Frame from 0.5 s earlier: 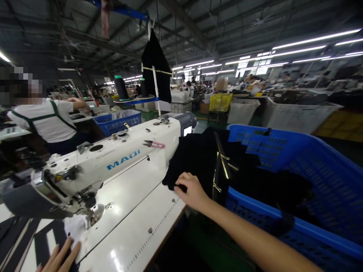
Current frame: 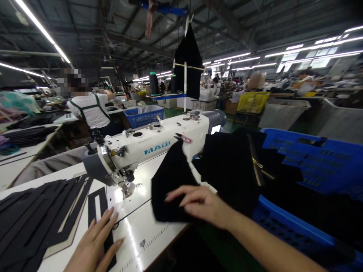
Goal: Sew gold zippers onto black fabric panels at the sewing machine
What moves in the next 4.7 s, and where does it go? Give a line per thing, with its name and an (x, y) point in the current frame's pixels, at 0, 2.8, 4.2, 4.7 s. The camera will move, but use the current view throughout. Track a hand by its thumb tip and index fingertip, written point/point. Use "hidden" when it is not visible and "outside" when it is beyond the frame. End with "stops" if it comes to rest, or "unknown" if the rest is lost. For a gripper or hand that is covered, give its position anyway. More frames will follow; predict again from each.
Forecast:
black fabric panel with gold zipper: (173, 185) (177, 175) (183, 208) (183, 207)
left hand: (115, 242)/(119, 216) (159, 216)/(157, 193) (160, 239)/(147, 197) (164, 241)/(147, 196)
right hand: (187, 210)/(183, 219) (186, 181)/(190, 184) (174, 163)/(177, 172) (172, 162)/(174, 164)

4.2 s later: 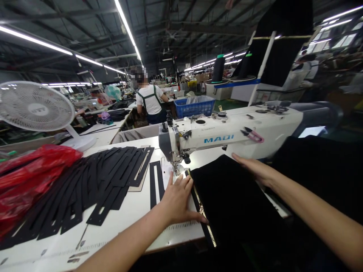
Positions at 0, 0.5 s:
right hand: (229, 157)/(230, 168) (223, 155)/(225, 158)

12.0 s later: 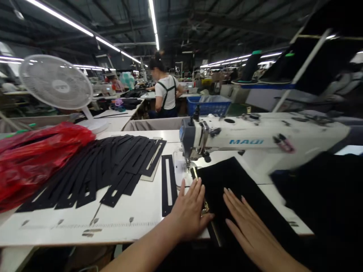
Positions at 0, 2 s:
left hand: (216, 216)/(207, 187) (184, 257)/(177, 213)

